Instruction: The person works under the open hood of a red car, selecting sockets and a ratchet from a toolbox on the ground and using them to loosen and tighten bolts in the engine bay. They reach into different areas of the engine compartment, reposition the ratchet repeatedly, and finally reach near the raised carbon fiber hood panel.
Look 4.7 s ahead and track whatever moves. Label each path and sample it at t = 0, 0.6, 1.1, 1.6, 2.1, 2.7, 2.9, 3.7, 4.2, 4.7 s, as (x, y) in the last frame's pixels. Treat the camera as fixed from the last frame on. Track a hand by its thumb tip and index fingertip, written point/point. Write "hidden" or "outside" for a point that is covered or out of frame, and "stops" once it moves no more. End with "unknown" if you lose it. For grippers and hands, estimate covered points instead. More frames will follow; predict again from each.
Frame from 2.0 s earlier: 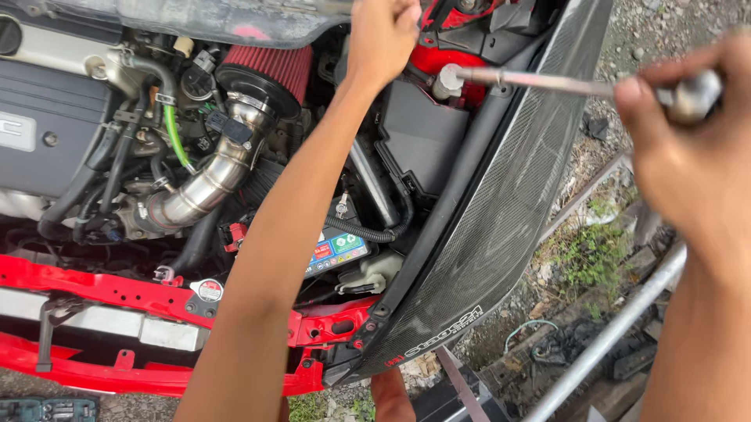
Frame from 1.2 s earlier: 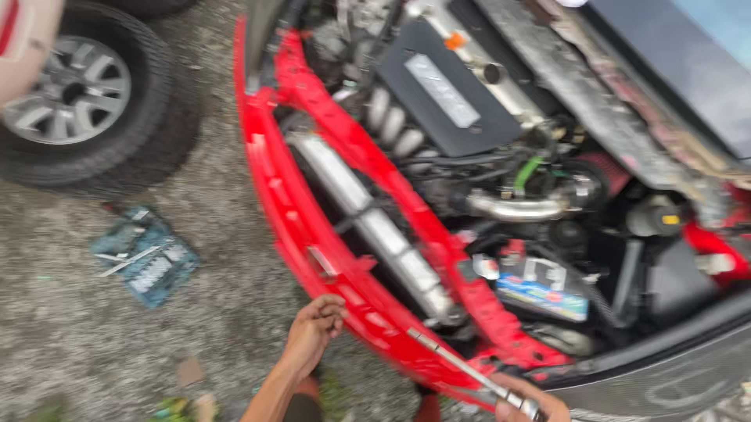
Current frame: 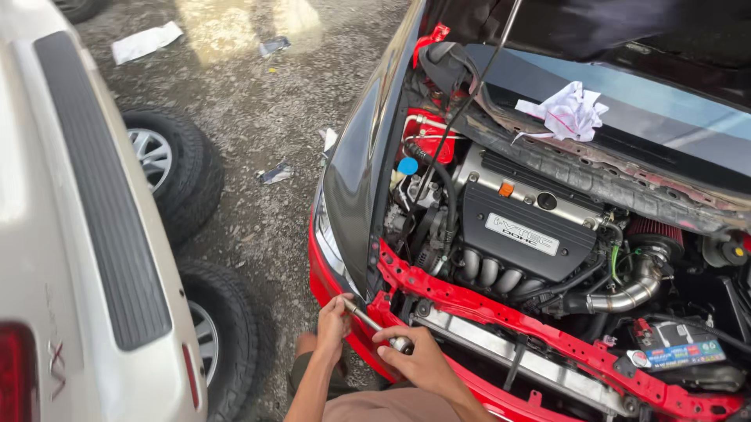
chrome ratchet with extension bar: (381, 332) (360, 236) (406, 194) (415, 161) (424, 130) (418, 155) (418, 145) (461, 129) stops
slim chrome deep socket: (350, 306) (347, 203) (393, 166) hidden hidden hidden hidden hidden hidden hidden
left hand: (340, 296)/(354, 295) (349, 198)/(358, 204) (361, 188)/(371, 188) (356, 130)/(362, 138) (404, 130)/(411, 140) (477, 129)/(474, 138) (479, 121)/(472, 131) (494, 130)/(479, 127) (499, 129)/(482, 130) (496, 122)/(479, 125)
right hand: (385, 355)/(381, 348) (351, 227)/(358, 226) (407, 187)/(412, 200) (474, 111)/(483, 124) (483, 95)/(487, 111) (481, 133)/(479, 145) (472, 124)/(468, 135) (449, 133)/(439, 143) stops

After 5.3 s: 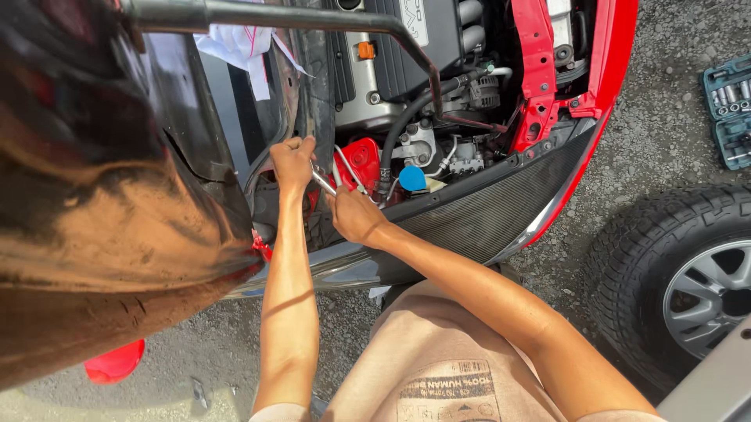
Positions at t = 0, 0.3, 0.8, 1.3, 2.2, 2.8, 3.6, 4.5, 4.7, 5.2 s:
chrome ratchet with extension bar: (324, 184) (320, 178) (318, 170) (308, 170) (308, 168) (313, 183) (290, 205) (302, 205) (304, 203) (292, 206)
left hand: (312, 133)/(314, 153) (306, 138)/(309, 157) (293, 143)/(303, 158) (279, 145)/(292, 161) (295, 130)/(301, 151) (309, 135)/(308, 156) (295, 146)/(289, 167) (277, 164)/(281, 175) (300, 148)/(297, 167) (305, 147)/(293, 171)
right hand: (329, 192)/(344, 199) (344, 193)/(351, 190) (342, 174)/(343, 174) (333, 173)/(339, 165) (315, 169)/(347, 193) (313, 184)/(321, 211) (294, 201)/(292, 236) (312, 208)/(338, 232) (309, 200)/(314, 233) (295, 208)/(286, 234)

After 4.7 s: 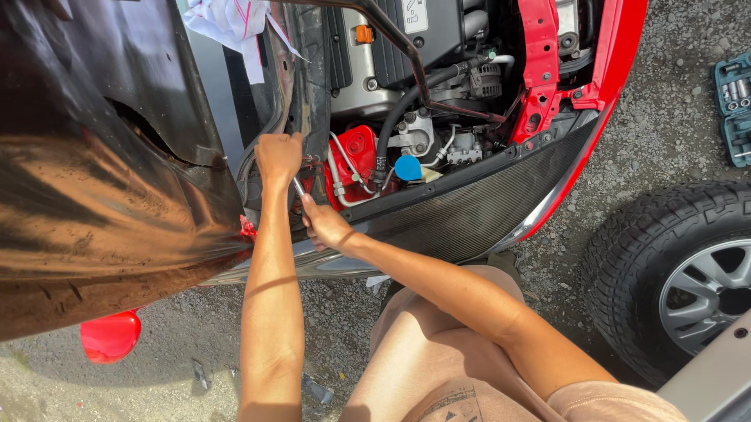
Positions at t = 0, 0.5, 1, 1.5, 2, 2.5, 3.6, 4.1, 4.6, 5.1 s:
chrome ratchet with extension bar: (299, 190) (287, 193) (301, 181) (302, 178) (301, 178) (301, 174) (370, 243) (467, 245) (514, 245) (495, 231)
slim chrome deep socket: hidden hidden hidden hidden hidden hidden (343, 211) (379, 249) (502, 291) (420, 255)
left hand: (295, 134)/(292, 153) (301, 133)/(289, 157) (291, 135)/(292, 150) (293, 135)/(294, 148) (290, 136)/(288, 150) (282, 135)/(283, 149) (366, 267)/(383, 270) (374, 252)/(371, 227) (503, 306)/(497, 297) (411, 264)/(399, 266)
right hand: (303, 187)/(308, 220) (290, 195)/(280, 221) (309, 184)/(322, 219) (307, 182)/(321, 219) (306, 181)/(324, 216) (304, 174)/(324, 206) (371, 264)/(364, 249) (492, 243)/(471, 233) (519, 206)/(512, 221) (520, 215)/(505, 219)

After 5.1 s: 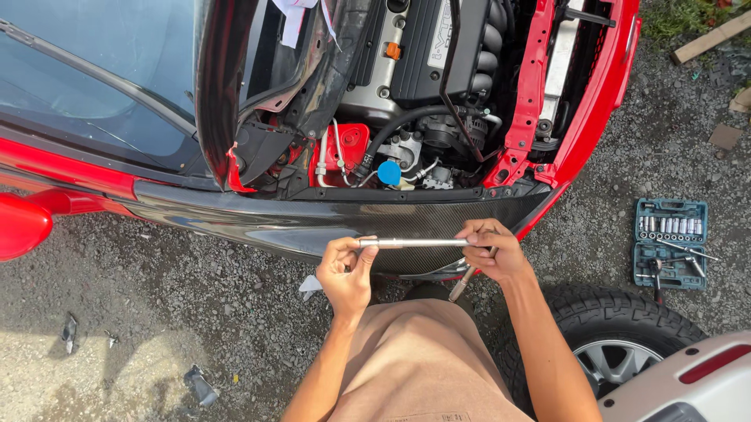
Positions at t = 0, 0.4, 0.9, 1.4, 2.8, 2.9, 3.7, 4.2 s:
chrome ratchet with extension bar: (452, 243) (443, 267) (435, 313) (465, 313) (396, 266) (396, 267) (409, 274) (434, 274)
slim chrome deep socket: (381, 244) (378, 260) (371, 308) (404, 308) (359, 249) (360, 250) (371, 255) (393, 257)
left hand: (373, 246)/(361, 245) (366, 261)/(362, 259) (385, 313)/(383, 307) (415, 307)/(398, 317) (349, 248)/(344, 268) (350, 247)/(345, 267) (363, 246)/(357, 266) (386, 245)/(378, 264)
right hand: (474, 239)/(462, 239) (467, 265)/(457, 264) (455, 314)/(445, 312) (480, 323)/(463, 311) (433, 251)/(404, 246) (431, 253)/(404, 249) (440, 274)/(415, 261) (466, 275)/(440, 265)

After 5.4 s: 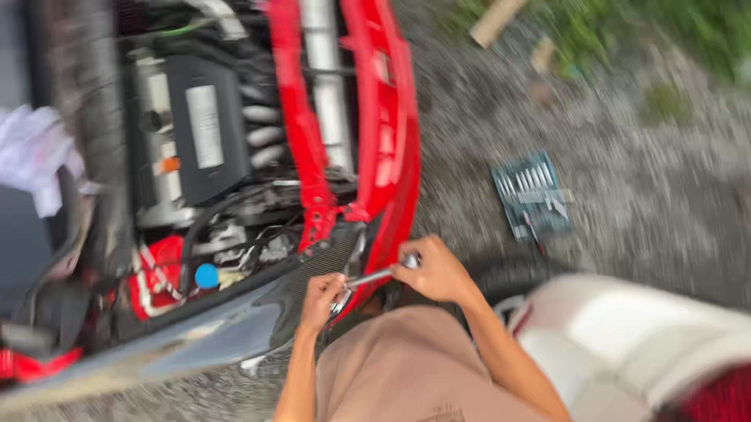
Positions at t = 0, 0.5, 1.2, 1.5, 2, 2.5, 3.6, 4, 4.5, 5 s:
chrome ratchet with extension bar: (385, 273) (422, 237) (736, 121) (750, 117) (611, 96) (475, 192) (468, 196) (474, 193) (468, 184) (467, 181)
slim chrome deep socket: (351, 284) (393, 237) (715, 49) outside (668, 58) (579, 137) (512, 185) stops
left hand: (343, 279)/(349, 292) (378, 239)/(380, 243) (678, 77)/(649, 67) (732, 52)/(718, 41) (656, 59)/(658, 52) (570, 139)/(573, 132) (537, 172)/(534, 178) (535, 171)/(534, 174) (527, 189)/(526, 192) (509, 200)/(504, 208)
right hand: (392, 269)/(403, 268) (447, 232)/(454, 237) outside outside (596, 103)/(584, 104) (466, 193)/(466, 190) (464, 194)/(464, 191) (470, 192)/(471, 186) (464, 184)/(466, 179) (462, 179)/(465, 176)

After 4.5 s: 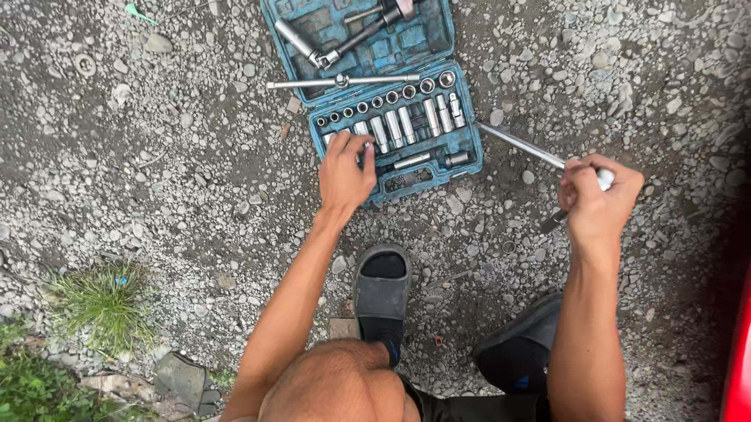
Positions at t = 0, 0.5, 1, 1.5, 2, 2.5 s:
chrome ratchet with extension bar: (557, 162) (552, 169) (554, 171) (549, 171) (545, 173) (536, 176)
left hand: (372, 149)/(372, 142) (415, 119)/(421, 98) (430, 118)/(420, 116) (423, 122)/(419, 115) (428, 115)/(423, 110) (420, 111)/(424, 108)
right hand: (576, 162)/(567, 176) (572, 176)/(559, 183) (569, 175)/(560, 188) (565, 175)/(554, 185) (560, 178)/(549, 184) (550, 182)/(545, 189)

